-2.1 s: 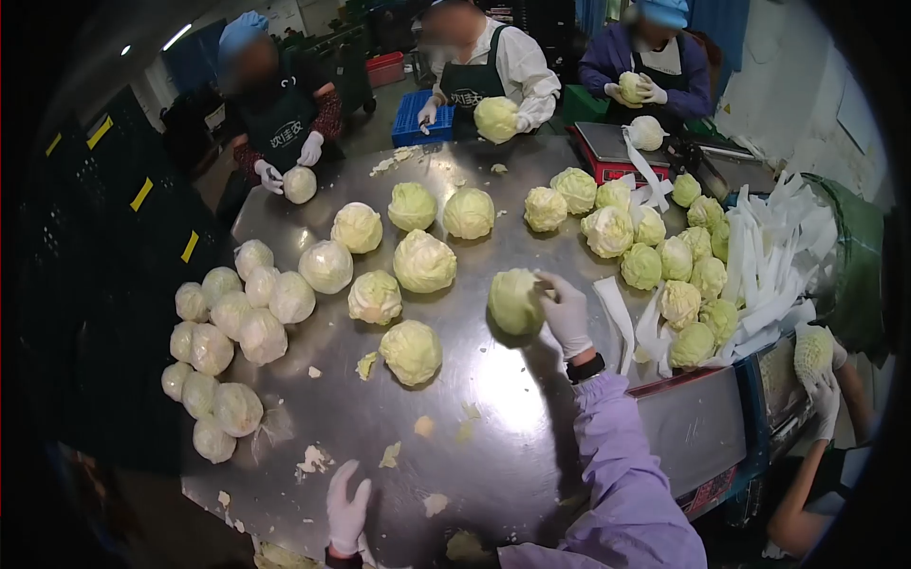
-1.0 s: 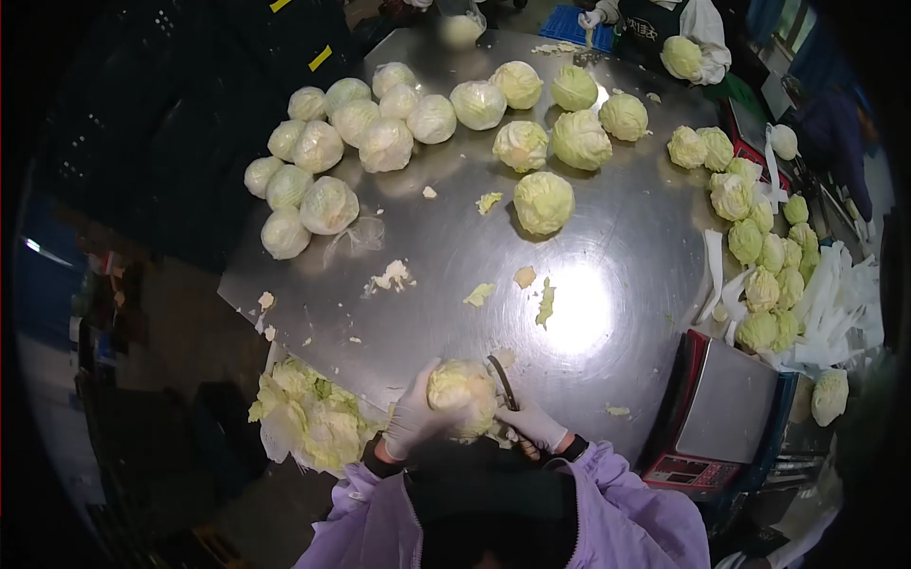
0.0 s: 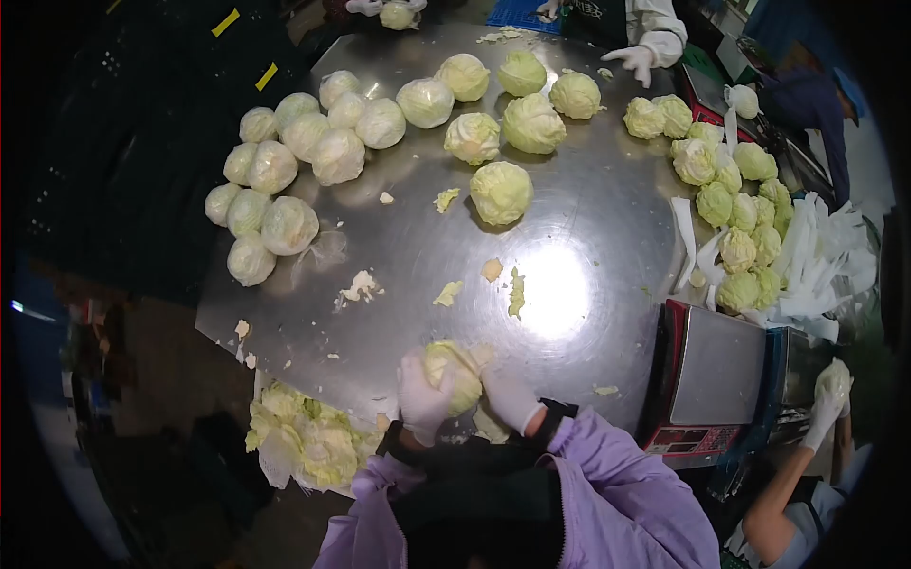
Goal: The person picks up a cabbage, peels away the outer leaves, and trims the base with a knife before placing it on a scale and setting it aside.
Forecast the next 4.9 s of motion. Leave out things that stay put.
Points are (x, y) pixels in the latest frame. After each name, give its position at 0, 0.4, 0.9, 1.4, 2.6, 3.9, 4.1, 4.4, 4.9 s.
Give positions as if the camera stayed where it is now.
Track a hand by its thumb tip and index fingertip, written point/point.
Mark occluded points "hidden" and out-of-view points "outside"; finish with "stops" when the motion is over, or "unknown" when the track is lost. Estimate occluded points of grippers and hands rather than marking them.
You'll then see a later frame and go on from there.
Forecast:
pale green cabbage: (451, 377) (442, 389) (458, 378) (432, 395) (446, 373) (450, 366) (455, 362) (451, 364) (412, 360)
knife with wooden handle: (474, 368) (473, 365) (476, 335) (455, 356) (480, 336) (470, 360) (485, 344) (497, 328) (514, 307)
left hand: (452, 368)/(427, 351) (425, 388)/(413, 363) (463, 396)/(423, 358) (438, 413)/(401, 384) (429, 398)/(403, 371) (466, 376)/(428, 348) (465, 370)/(422, 345) (458, 371)/(420, 343) (432, 373)/(379, 341)
right hand: (485, 384)/(485, 376) (475, 391)/(471, 371) (482, 355)/(478, 335) (458, 380)/(467, 354) (471, 363)/(467, 351) (479, 373)/(496, 334) (489, 361)/(494, 333) (503, 347)/(503, 338) (499, 328)/(497, 327)

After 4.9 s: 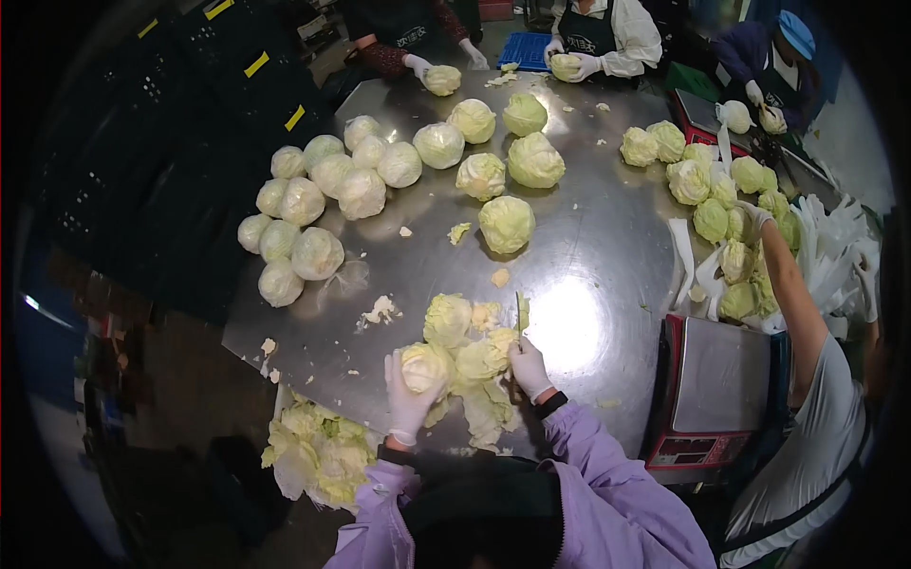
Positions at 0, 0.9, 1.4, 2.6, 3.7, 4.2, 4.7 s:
pale green cabbage: (424, 371) (404, 374) (467, 370) hidden hidden hidden hidden
round yellow-green cabbage: (505, 225) (505, 225) (505, 225) (505, 225) (456, 373) (472, 394) (462, 401)
knife with wooden handle: (520, 327) (468, 347) (532, 338) (680, 216) (498, 374) (490, 397) (494, 371)
bunch of loose cabbage leaves: (473, 358) (473, 358) (473, 358) (449, 347) hidden hidden hidden
left hand: (442, 383)/(395, 353) (368, 376)/(397, 359) (425, 342)/(469, 338) (511, 411)/(499, 360) (445, 384)/(457, 366) (483, 412)/(444, 376) (474, 427)/(441, 385)
right hand: (506, 346)/(504, 346) (458, 365)/(459, 361) (509, 361)/(497, 343) (672, 204)/(671, 198) (483, 385)/(478, 381) (507, 416)/(508, 404) (502, 392)/(505, 388)

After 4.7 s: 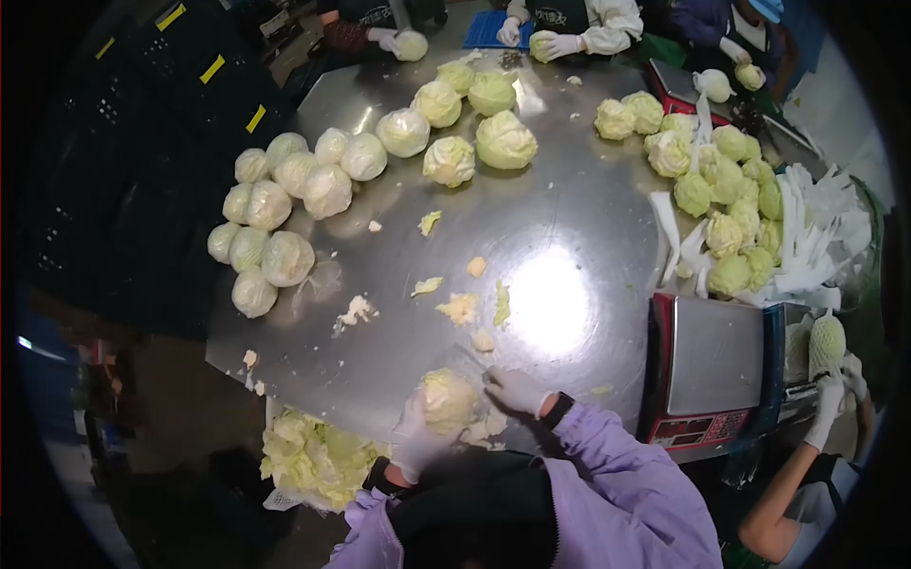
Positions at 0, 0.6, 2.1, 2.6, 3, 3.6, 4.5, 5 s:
round yellow-green cabbage: (447, 401) (440, 404) (422, 398) (436, 389) (431, 412) (427, 406) (424, 406) (418, 412)
knife with wooden handle: (478, 366) (441, 390) hidden (437, 360) (449, 328) (453, 375) (448, 374) (445, 373)
left hand: (462, 428)/(423, 387) (465, 416)/(418, 386) (439, 437)/(408, 426) (447, 413)/(399, 374) (447, 444)/(400, 389) (439, 438)/(394, 389) (440, 428)/(400, 398) (437, 437)/(401, 404)
right hand: (488, 387)/(490, 381) (454, 400)/(457, 381) (436, 403)/(438, 371) (446, 374)/(442, 357) (451, 351)/(458, 344) (452, 394)/(451, 388) (442, 407)/(443, 378) (440, 399)/(441, 372)

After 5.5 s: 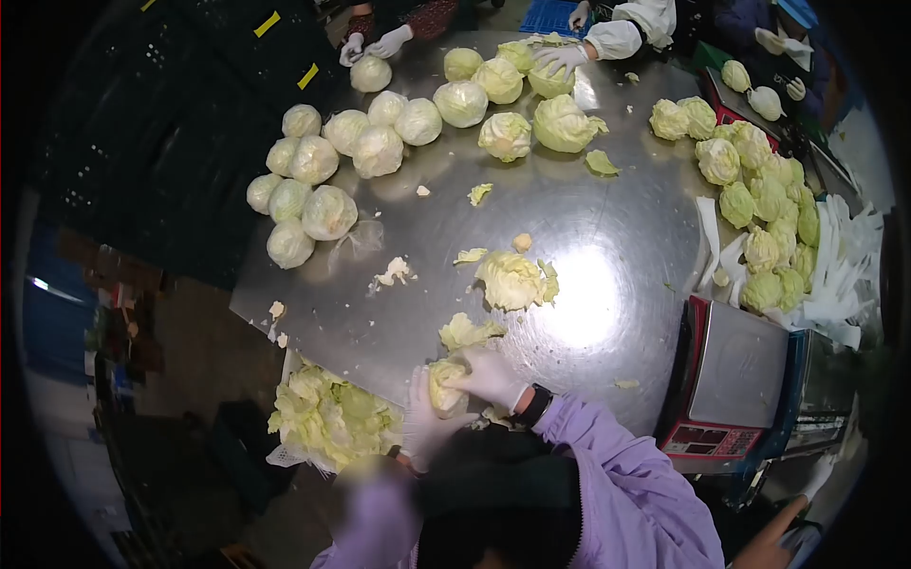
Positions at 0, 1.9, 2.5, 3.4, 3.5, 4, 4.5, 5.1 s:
round yellow-green cabbage: (447, 388) (459, 358) (701, 224) hidden hidden hidden hidden hidden
large leafy cabbage: (564, 124) (564, 124) (564, 124) (564, 124) (564, 124) (561, 121) (559, 122) (478, 339)
knife with wooden handle: hidden (534, 312) (690, 278) (622, 156) (607, 135) (588, 141) (587, 135) (518, 321)
left hand: (471, 416)/(427, 370) (493, 389)/(470, 346) (511, 348)/(515, 327) (538, 350)/(525, 301) (529, 362)/(518, 322) (336, 364)/(312, 360) (369, 342)/(363, 335) (427, 329)/(439, 322)
right hand: (450, 370)/(457, 356) (513, 333)/(515, 324) (727, 249)/(702, 233) (606, 137)/(613, 133) (585, 127)/(599, 123) (568, 127)/(583, 130) (578, 124)/(576, 132) (506, 339)/(505, 316)

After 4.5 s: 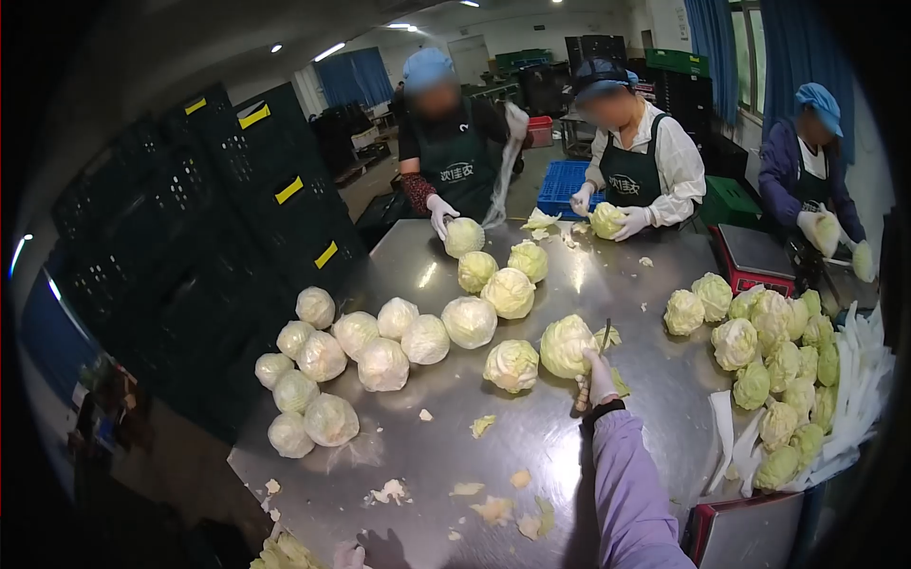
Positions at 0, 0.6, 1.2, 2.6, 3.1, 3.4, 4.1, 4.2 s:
large leafy cabbage: (568, 347) (465, 568) outside outside outside outside stops
knife with wooden handle: (596, 360) (508, 555) outside outside (510, 560) (494, 553) outside outside
left hand: (359, 551)/(354, 542) (415, 559)/(428, 549) outside outside outside outside stops
right hand: (586, 352)/(585, 355) outside/(496, 547) outside outside outside/(515, 560) (496, 568)/(506, 560) outside outside

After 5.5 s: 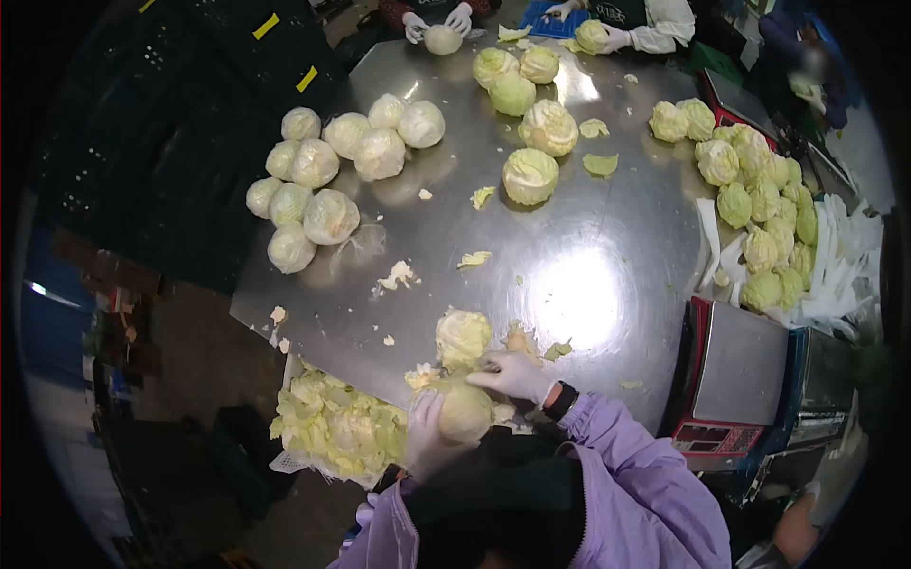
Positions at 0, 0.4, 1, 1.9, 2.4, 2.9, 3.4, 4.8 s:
large leafy cabbage: (461, 411) (451, 412) (474, 361) (477, 356) (484, 349) (474, 363) (476, 362) (441, 386)
knife with wooden handle: (477, 364) (477, 347) (506, 325) (483, 344) (493, 323) (518, 300) (490, 342) hidden
left hand: (474, 439)/(440, 394) (464, 431)/(422, 391) (475, 376)/(436, 337) (476, 351)/(440, 326) (483, 342)/(449, 319) (463, 371)/(437, 336) (479, 371)/(450, 345) (456, 406)/(436, 367)
right hand: (475, 373)/(484, 363) (494, 363)/(499, 353) (505, 351)/(503, 333) (499, 359)/(502, 323) (506, 341)/(508, 321) (518, 312)/(522, 296) (498, 360)/(509, 329) (454, 381)/(452, 359)

